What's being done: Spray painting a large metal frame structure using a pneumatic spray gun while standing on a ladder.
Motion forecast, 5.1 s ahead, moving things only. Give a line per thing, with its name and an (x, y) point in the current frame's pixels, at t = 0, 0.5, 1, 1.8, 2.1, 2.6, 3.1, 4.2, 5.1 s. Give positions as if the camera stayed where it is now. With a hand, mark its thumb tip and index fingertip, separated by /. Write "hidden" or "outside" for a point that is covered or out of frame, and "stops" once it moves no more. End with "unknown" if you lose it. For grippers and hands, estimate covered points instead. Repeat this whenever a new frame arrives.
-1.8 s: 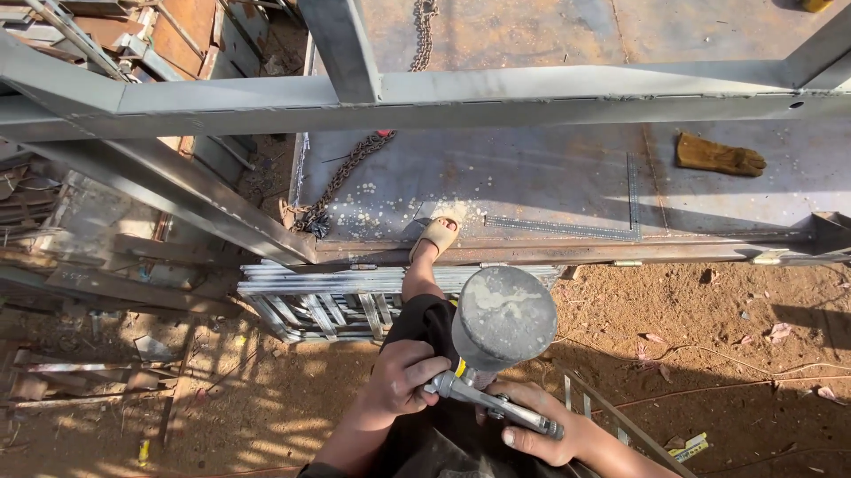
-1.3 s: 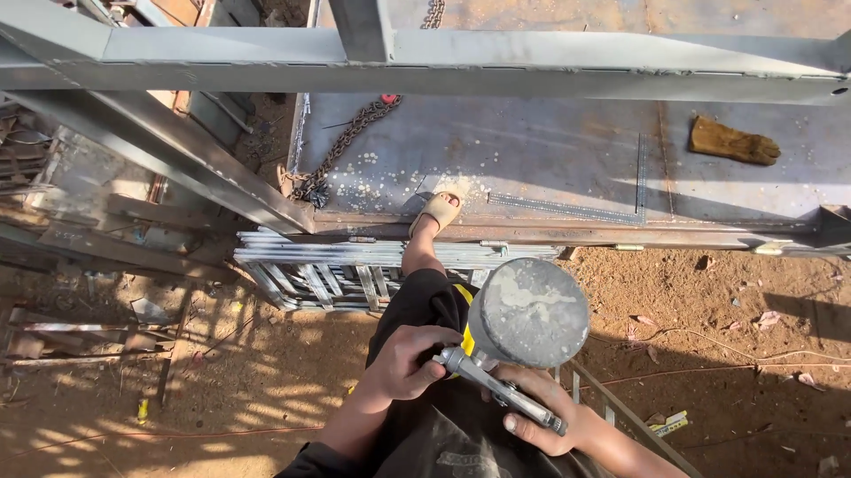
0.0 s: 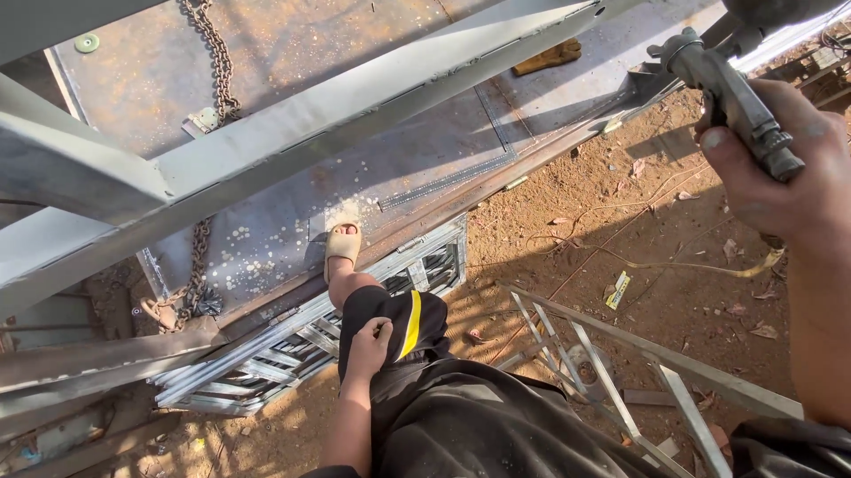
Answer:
grey pneumatic spray gun with paint cup and hose: (723, 80) (634, 117) (540, 127) (440, 151) (347, 205) (463, 152) (432, 169) (646, 51) (646, 90)
right hand: (708, 132)/(724, 99) (626, 173)/(609, 120) (531, 204)/(537, 163) (446, 222)/(442, 196) (372, 286)/(360, 260) (458, 227)/(453, 199) (452, 243)/(439, 221) (622, 96)/(618, 88) (601, 150)/(601, 132)

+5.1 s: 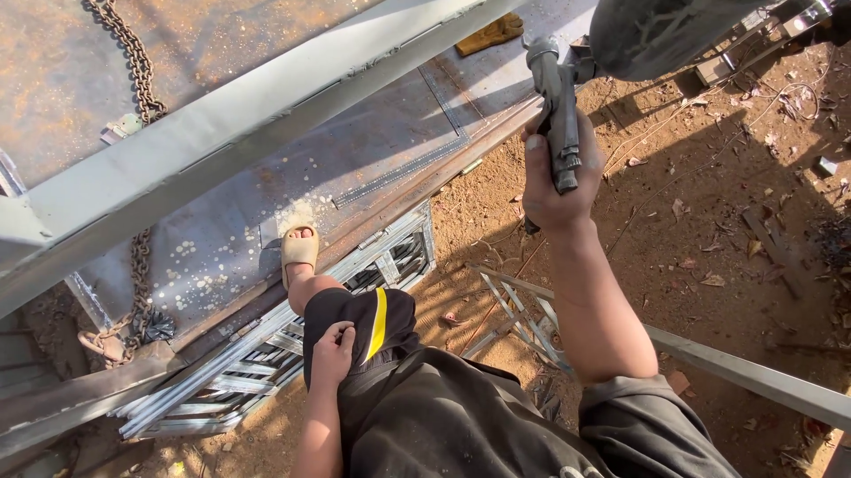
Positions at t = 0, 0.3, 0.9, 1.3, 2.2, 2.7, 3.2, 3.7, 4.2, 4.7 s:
grey pneumatic spray gun with paint cup and hose: (574, 73) (530, 34) (589, 34) (647, 61) (612, 62) (490, 92) (293, 181) (357, 153) (279, 200) (210, 254)
right hand: (536, 139)/(536, 119) (510, 78)/(514, 74) (561, 72)/(551, 58) (600, 130)/(605, 96) (587, 130)/(587, 106) (499, 168)/(500, 127) (358, 264)/(338, 232) (399, 236)/(381, 199) (328, 271)/(312, 238) (288, 321)/(257, 288)

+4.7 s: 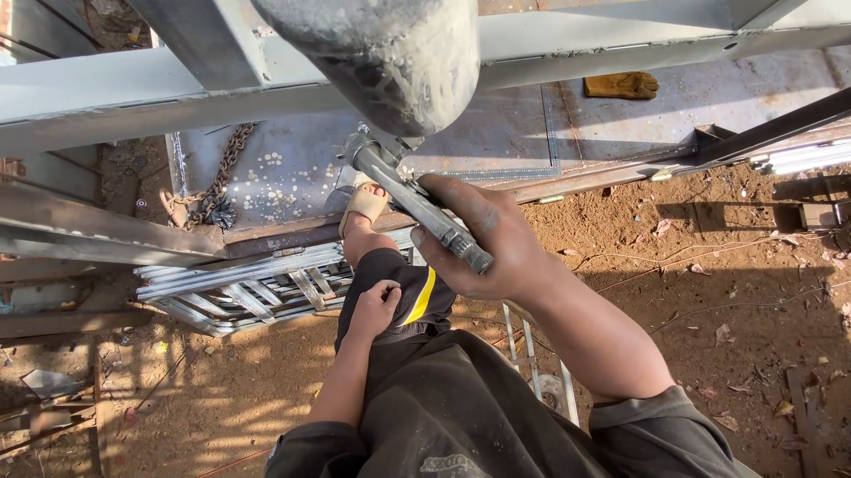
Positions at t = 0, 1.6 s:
grey pneumatic spray gun with paint cup and hose: (396, 146) (754, 142)
right hand: (426, 234)/(417, 193) (711, 199)/(714, 187)

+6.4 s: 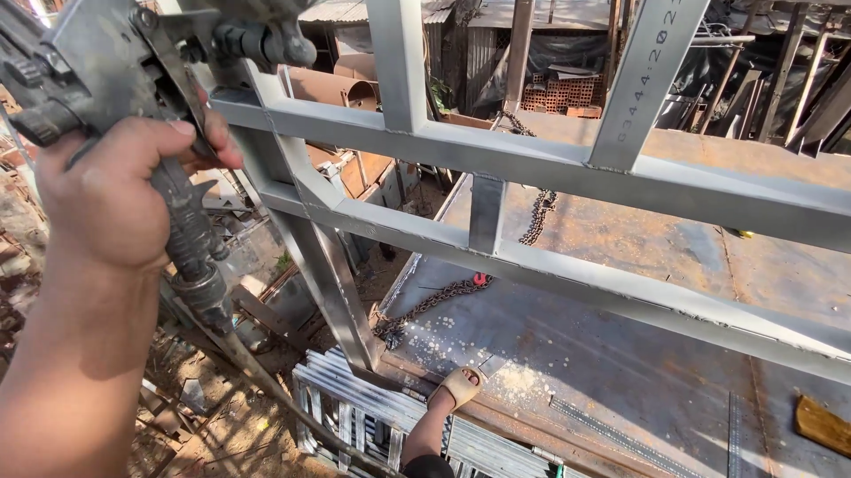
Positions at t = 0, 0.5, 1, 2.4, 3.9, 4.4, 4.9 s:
grey pneumatic spray gun with paint cup and hose: (126, 73) (195, 151) (238, 201) (207, 215) (248, 266) (276, 298) (313, 305)

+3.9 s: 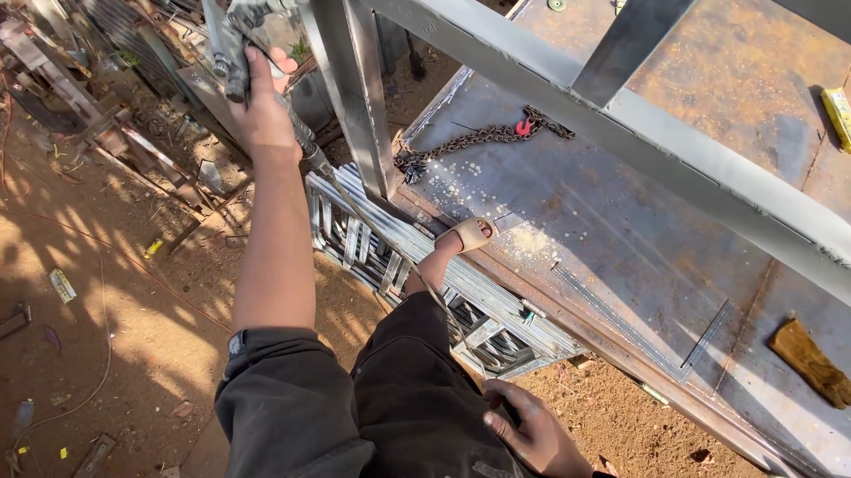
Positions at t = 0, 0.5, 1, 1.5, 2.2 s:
grey pneumatic spray gun with paint cup and hose: (246, 37) (285, 94) (334, 116) (301, 128) (480, 164)
left hand: (254, 51)/(247, 63) (292, 120)/(304, 114) (336, 145)/(353, 142) (313, 172)/(321, 153) (481, 226)/(496, 238)

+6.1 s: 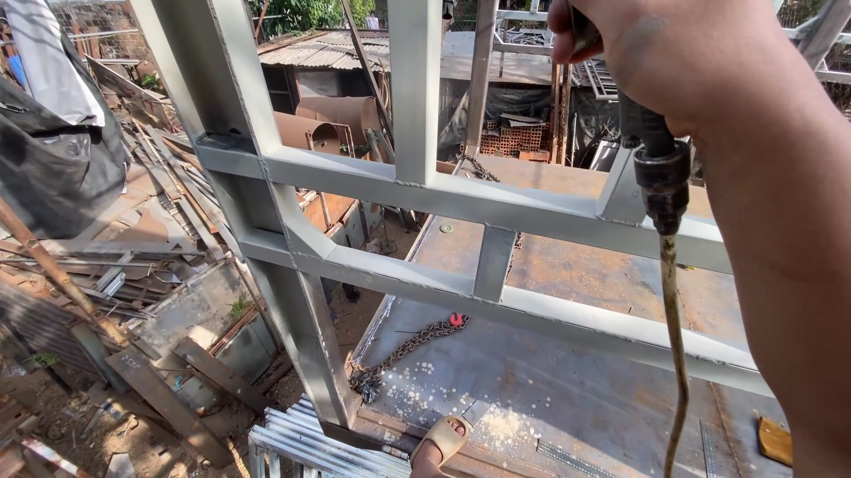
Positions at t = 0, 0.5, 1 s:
grey pneumatic spray gun with paint cup and hose: (645, 126) (616, 154) hidden
right hand: outside/(563, 14) (632, 69)/(620, 96) unknown

